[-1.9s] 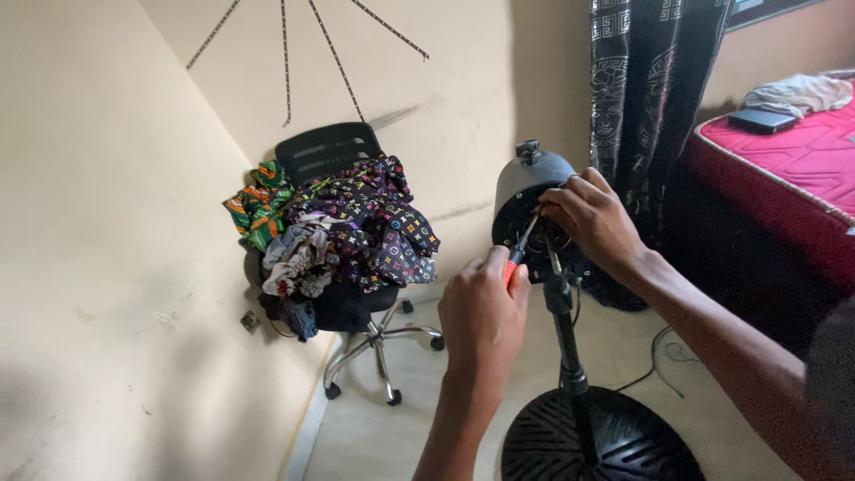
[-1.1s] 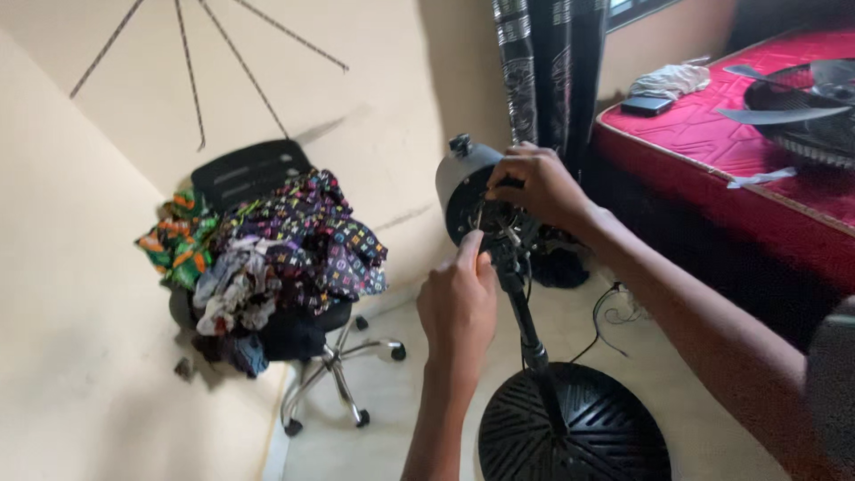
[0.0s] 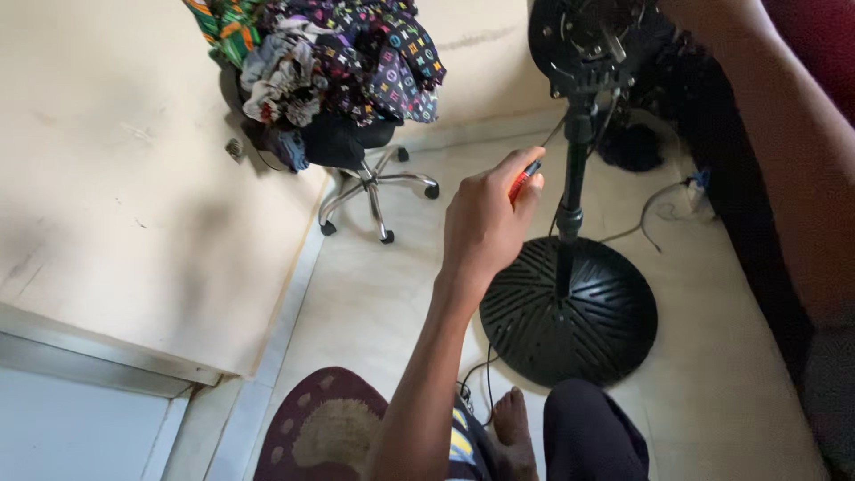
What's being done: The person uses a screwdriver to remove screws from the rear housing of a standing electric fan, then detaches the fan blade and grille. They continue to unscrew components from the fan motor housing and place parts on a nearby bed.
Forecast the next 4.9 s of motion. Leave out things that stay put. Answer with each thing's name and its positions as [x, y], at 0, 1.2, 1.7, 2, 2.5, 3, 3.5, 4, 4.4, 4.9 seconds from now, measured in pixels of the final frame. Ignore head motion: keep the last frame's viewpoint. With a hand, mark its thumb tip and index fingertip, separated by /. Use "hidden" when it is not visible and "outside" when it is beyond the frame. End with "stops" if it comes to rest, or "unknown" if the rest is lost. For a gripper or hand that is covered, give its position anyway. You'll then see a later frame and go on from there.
red and black handled screwdriver: [532, 168] [531, 174] [531, 174] [530, 169] [535, 173] [521, 178] [506, 173] [515, 171] [503, 168] [545, 101]
left hand: [539, 178]/[537, 149] [534, 186]/[533, 157] [536, 183]/[535, 155] [537, 181]/[535, 152] [538, 188]/[537, 160] [523, 187]/[522, 160] [508, 186]/[504, 162] [516, 182]/[512, 159] [508, 179]/[503, 156] [556, 120]/[535, 104]
right hand: [608, 8]/[618, 2] outside [602, 4]/[621, 8] [601, 4]/[623, 6] [626, 22]/[649, 28] [639, 25]/[654, 37] [668, 8]/[679, 34] [625, 18]/[636, 30] [637, 7]/[648, 29] [627, 32]/[601, 26]

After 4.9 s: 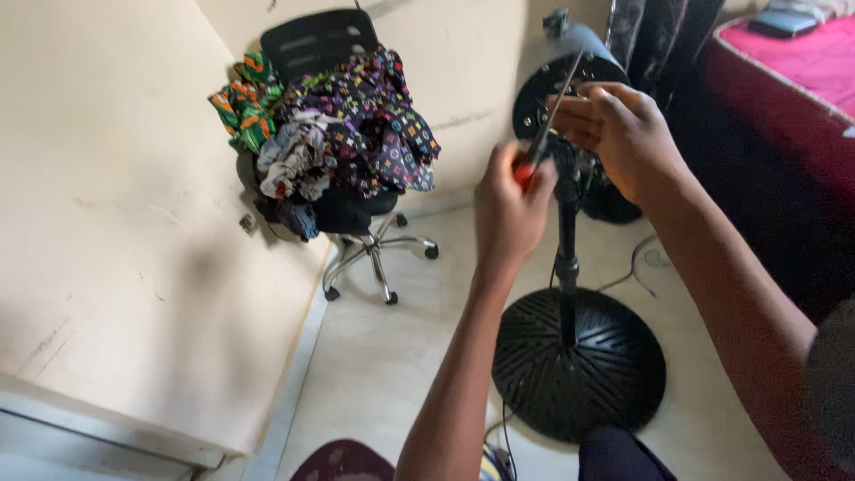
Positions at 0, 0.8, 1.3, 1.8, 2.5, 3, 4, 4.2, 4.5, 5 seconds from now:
red and black handled screwdriver: [537, 147] [554, 103] [543, 97] [542, 107] [551, 100] [540, 99] [570, 69] [573, 68] [578, 70] [579, 73]
left hand: [548, 163]/[528, 150] [568, 110]/[556, 95] [558, 112]/[550, 116] [559, 115]/[547, 112] [565, 108]/[553, 103] [560, 103]/[546, 100] [570, 78]/[560, 52] [572, 83]/[563, 54] [576, 81]/[574, 52] [577, 87]/[572, 61]
right hand: [601, 89]/[579, 85] [580, 77]/[538, 105] [579, 80]/[577, 73] [584, 68]/[596, 33] [584, 81]/[592, 46] [587, 74]/[593, 51] [594, 73]/[597, 56] [596, 75]/[590, 47] [593, 71]/[591, 51] [592, 78]/[592, 44]

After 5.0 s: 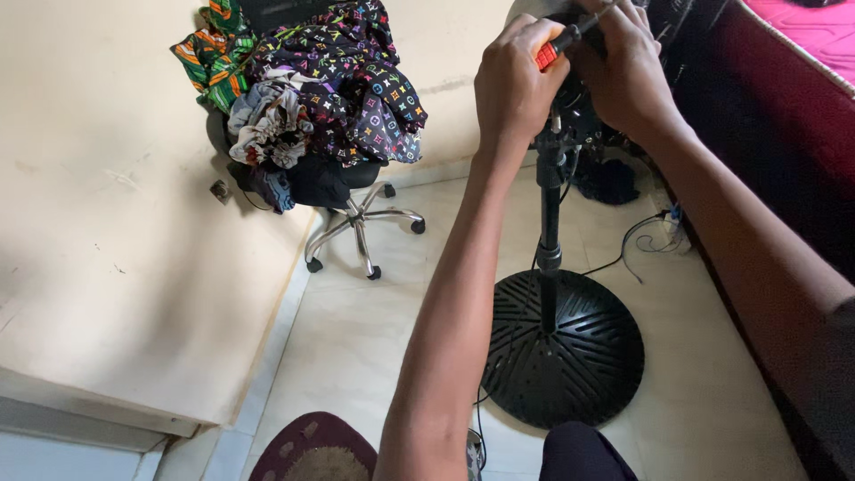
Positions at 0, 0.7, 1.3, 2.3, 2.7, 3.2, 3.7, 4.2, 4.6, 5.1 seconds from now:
red and black handled screwdriver: [565, 39] [542, 39] [524, 43] [527, 35] [523, 39] [507, 120] [515, 96] [520, 92] stops
left hand: [563, 54]/[558, 25] [546, 50]/[538, 36] [532, 50]/[523, 42] [540, 46]/[529, 38] [540, 59]/[518, 62] [518, 127]/[510, 113] [512, 121]/[506, 90] [520, 119]/[516, 91] [524, 123]/[518, 102] [525, 127]/[516, 107]
right hand: [579, 44]/[579, 5] [566, 50]/[575, 14] [574, 46]/[580, 9] [545, 44]/[548, 21] [549, 37]/[546, 21] [542, 48]/[546, 33] [549, 54]/[547, 36] [546, 47]/[540, 37] [545, 47]/[539, 34] [541, 52]/[535, 37]

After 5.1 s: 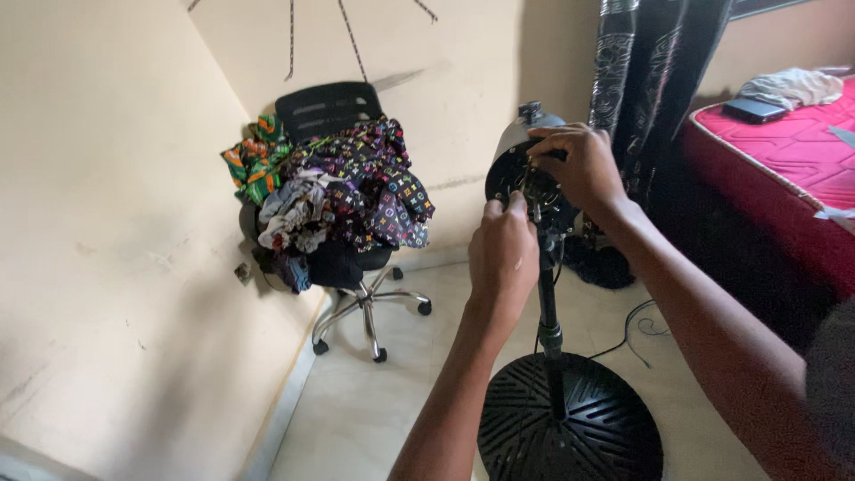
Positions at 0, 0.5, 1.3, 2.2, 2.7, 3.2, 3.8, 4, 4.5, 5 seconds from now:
red and black handled screwdriver: [521, 191] [524, 190] [525, 193] [519, 192] [520, 188] [516, 186] [511, 193] [506, 179] [516, 160] [509, 159]
left hand: [525, 217]/[517, 201] [532, 217]/[522, 207] [534, 219]/[521, 199] [529, 221]/[517, 198] [523, 215]/[516, 203] [518, 204]/[514, 197] [519, 202]/[509, 190] [527, 177]/[518, 182] [531, 149]/[521, 152] [528, 156]/[523, 162]

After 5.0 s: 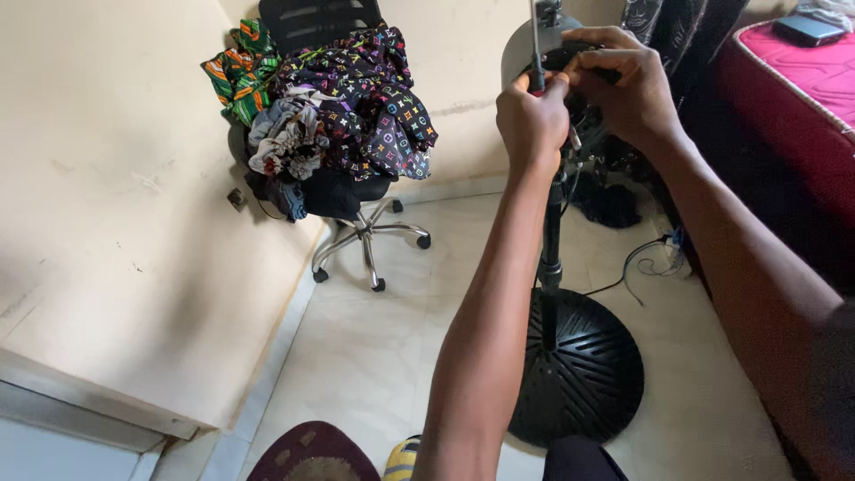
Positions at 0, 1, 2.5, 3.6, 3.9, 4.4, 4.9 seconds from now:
red and black handled screwdriver: [537, 77] [542, 76] [544, 66] [554, 127] [552, 128] [555, 120] [567, 95]
left hand: [561, 74]/[553, 82] [559, 73]/[551, 69] [571, 73]/[553, 81] [556, 139]/[548, 117] [552, 140]/[547, 120] [559, 133]/[552, 143] [579, 119]/[572, 134]
right hand: [570, 75]/[568, 70] [576, 75]/[582, 40] [574, 78]/[575, 60] [578, 77]/[577, 65] [578, 76]/[578, 65] stops

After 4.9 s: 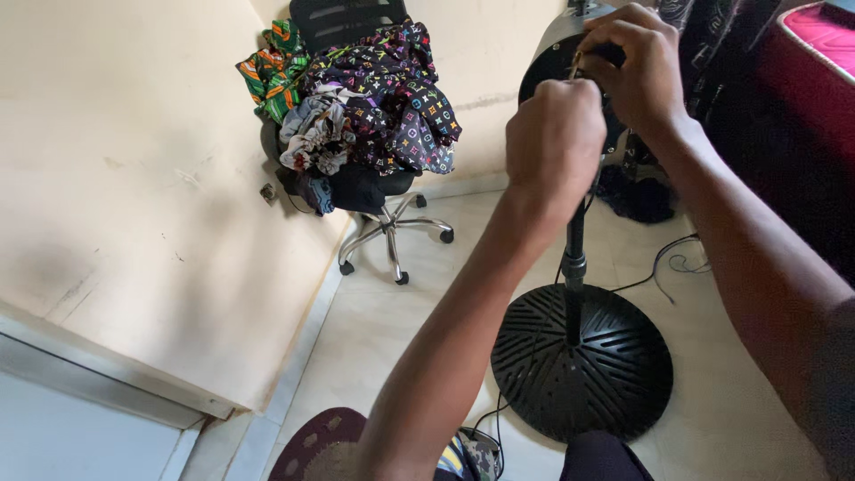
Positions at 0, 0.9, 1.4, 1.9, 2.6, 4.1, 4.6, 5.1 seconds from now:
red and black handled screwdriver: [572, 76] [598, 91] [576, 88] [574, 84] [573, 90] [578, 88] [578, 87] [583, 93]
left hand: [585, 100]/[578, 116] [604, 88]/[591, 88] [592, 90]/[559, 111] [583, 89]/[557, 100] [595, 86]/[569, 103] [606, 97]/[570, 84] [599, 93]/[569, 84] [595, 106]/[569, 90]
right hand: [585, 60]/[588, 51] [588, 60]/[588, 55] [593, 61]/[590, 50] [587, 66]/[594, 50] [590, 59]/[594, 48] [584, 66]/[599, 40] [592, 61]/[607, 30] [607, 49]/[605, 26]

